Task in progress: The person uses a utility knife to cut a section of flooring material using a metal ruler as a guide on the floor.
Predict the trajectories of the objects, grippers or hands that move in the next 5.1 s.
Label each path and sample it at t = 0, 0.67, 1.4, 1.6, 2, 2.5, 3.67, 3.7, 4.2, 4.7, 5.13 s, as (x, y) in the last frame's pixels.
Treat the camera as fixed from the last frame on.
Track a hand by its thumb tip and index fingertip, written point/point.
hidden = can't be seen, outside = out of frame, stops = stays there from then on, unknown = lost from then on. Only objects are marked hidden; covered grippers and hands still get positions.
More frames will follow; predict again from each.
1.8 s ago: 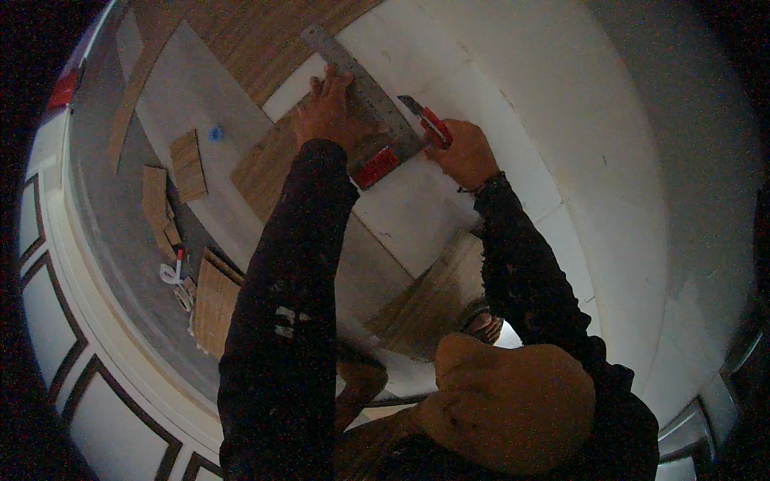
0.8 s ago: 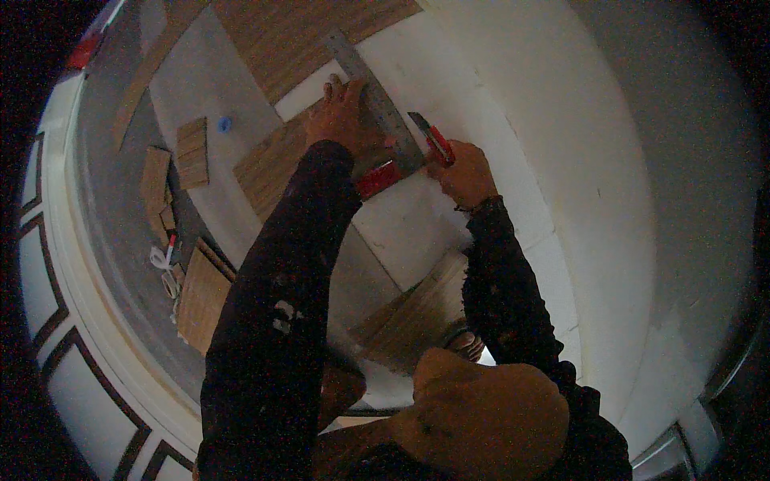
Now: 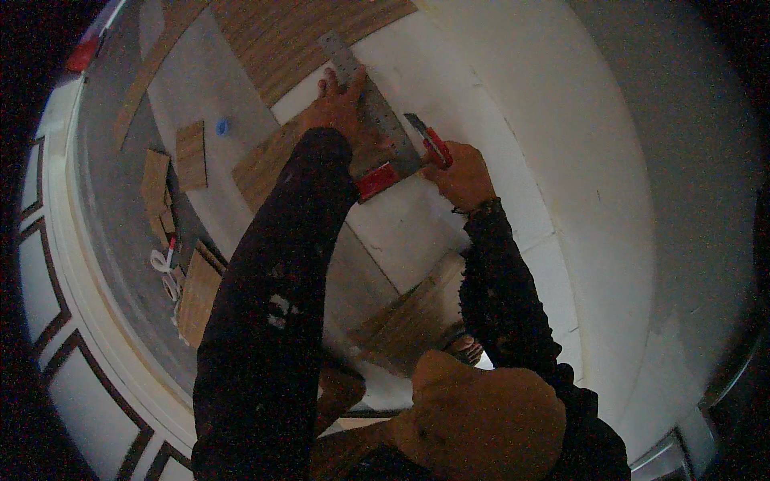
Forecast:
red utility knife: (433, 143) (439, 141) (435, 142) (433, 140) (432, 139) (430, 141) (425, 137) (425, 137) (427, 127) (436, 123) (399, 72)
metal square ruler with red handle: (378, 108) (379, 106) (375, 105) (374, 104) (374, 103) (370, 104) (368, 103) (368, 103) (371, 94) (379, 102) (380, 87)
left hand: (383, 146)/(363, 67) (387, 147)/(368, 63) (377, 121)/(338, 61) (379, 145)/(333, 68) (381, 145)/(339, 67) (381, 145)/(354, 69) (367, 127)/(346, 67) (367, 126)/(346, 67) (370, 127)/(358, 80) (388, 139)/(368, 92) (401, 147)/(386, 89)
right hand: (421, 165)/(430, 156) (424, 169)/(434, 159) (424, 167)/(433, 158) (423, 167)/(431, 157) (423, 167)/(434, 157) (423, 166)/(430, 160) (416, 164)/(424, 155) (415, 164)/(423, 155) (416, 151)/(424, 144) (420, 146)/(434, 149) (393, 88)/(403, 82)

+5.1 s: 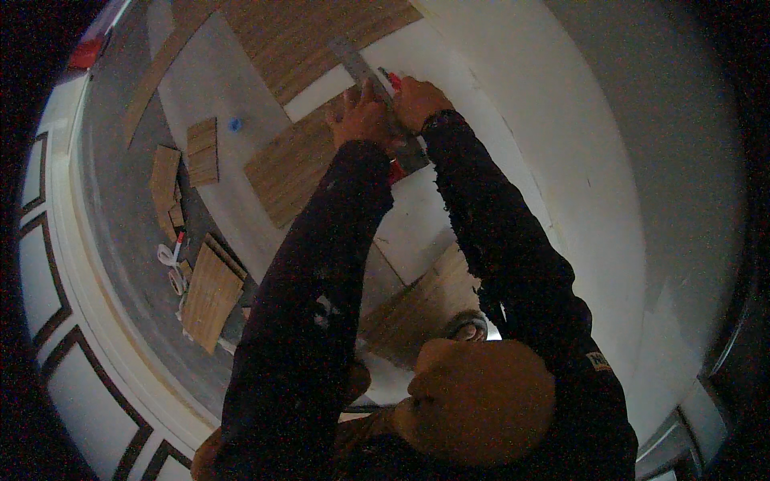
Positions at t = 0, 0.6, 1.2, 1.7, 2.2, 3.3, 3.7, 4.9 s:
red utility knife: (395, 82) (391, 76) (380, 75) (385, 79) (382, 94) (411, 97) (389, 137) (348, 150)
metal square ruler with red handle: (379, 95) (384, 94) (370, 85) (363, 77) (357, 83) (362, 85) (339, 107) (304, 111)
left hand: (398, 148)/(384, 97) (395, 123)/(385, 92) (378, 120)/(365, 80) (379, 117)/(361, 70) (369, 113)/(340, 69) (369, 116)/(354, 82) (351, 143)/(337, 112) (317, 142)/(300, 104)
right hand: (390, 96)/(399, 90) (386, 90)/(401, 88) (374, 97)/(389, 88) (373, 98)/(390, 88) (383, 104)/(392, 105) (422, 110)/(432, 99) (368, 152)/(387, 143) (332, 159)/(350, 149)

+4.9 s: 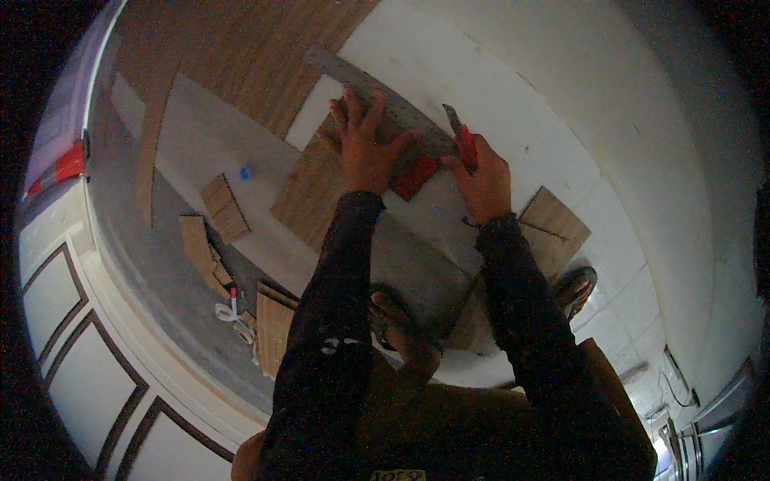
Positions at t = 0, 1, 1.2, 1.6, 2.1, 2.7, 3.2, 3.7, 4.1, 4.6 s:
left hand: (415, 137)/(380, 95) (414, 144)/(377, 110) (409, 142)/(377, 107) stops

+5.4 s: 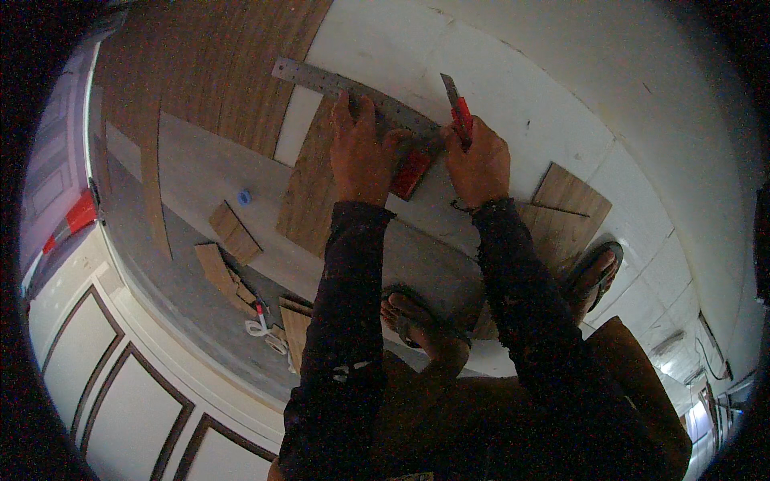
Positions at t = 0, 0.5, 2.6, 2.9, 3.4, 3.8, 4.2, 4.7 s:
red utility knife: (461, 114) (463, 114) (461, 111) (464, 111) (461, 110) (457, 84) (496, 81) (463, 105)
metal square ruler with red handle: (369, 99) (372, 98) (370, 97) (374, 96) (376, 98) (391, 89) (383, 87) (381, 86)
left hand: (396, 135)/(366, 103) (402, 132)/(369, 100) (402, 135)/(371, 102) (403, 132)/(370, 100) (412, 134)/(382, 107) (408, 130)/(382, 97) (418, 118)/(382, 90) (420, 125)/(391, 96)
right hand: (448, 130)/(461, 131) (450, 128)/(463, 129) (450, 127)/(464, 128) (449, 125)/(464, 127) (457, 126)/(464, 124) (452, 101)/(459, 92) (485, 88)/(486, 96) (458, 127)/(470, 118)

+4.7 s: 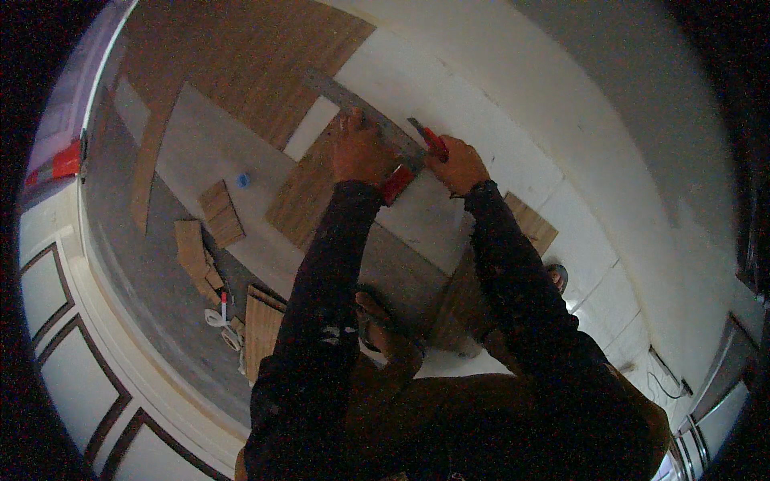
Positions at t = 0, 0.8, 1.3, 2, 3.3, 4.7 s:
red utility knife: (433, 141) (394, 99) (373, 108) (374, 107) (357, 104) (380, 120)
metal square ruler with red handle: (371, 114) (378, 106) (366, 117) (365, 114) (346, 110) (357, 116)
left hand: (395, 152)/(376, 124) (414, 144)/(393, 113) (397, 146)/(384, 120) (391, 141)/(366, 118) (363, 124)/(349, 108) (370, 143)/(354, 115)
right hand: (426, 158)/(437, 153) (400, 112)/(410, 105) (378, 122)/(388, 111) (381, 116)/(390, 110) (365, 113)/(374, 106) (387, 131)/(395, 122)

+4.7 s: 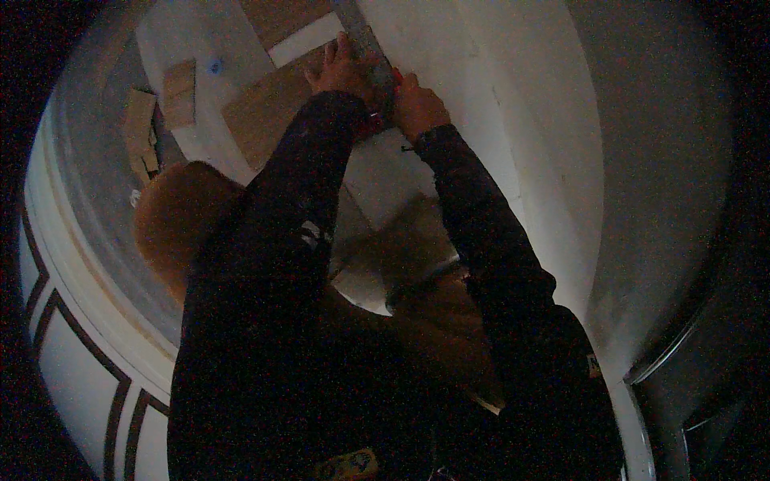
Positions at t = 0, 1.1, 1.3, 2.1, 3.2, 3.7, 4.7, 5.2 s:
red utility knife: (397, 77) (409, 81) (417, 91) (451, 90) (440, 110) (431, 105) (432, 100) (430, 96)
metal square ruler with red handle: (375, 58) (381, 58) (386, 65) (417, 50) (407, 71) (399, 69) (396, 58) (397, 56)
left hand: (372, 92)/(372, 55) (385, 96)/(384, 64) (388, 93)/(390, 66) (413, 91)/(419, 57) (400, 108)/(409, 78) (392, 108)/(397, 73) (365, 148)/(364, 119) (371, 147)/(369, 119)
right hand: (397, 93)/(410, 87) (402, 93)/(410, 91) (411, 97)/(414, 97) (443, 108)/(455, 104) (431, 128)/(446, 124) (422, 123)/(437, 117) (413, 114)/(437, 112) (414, 110)/(435, 104)

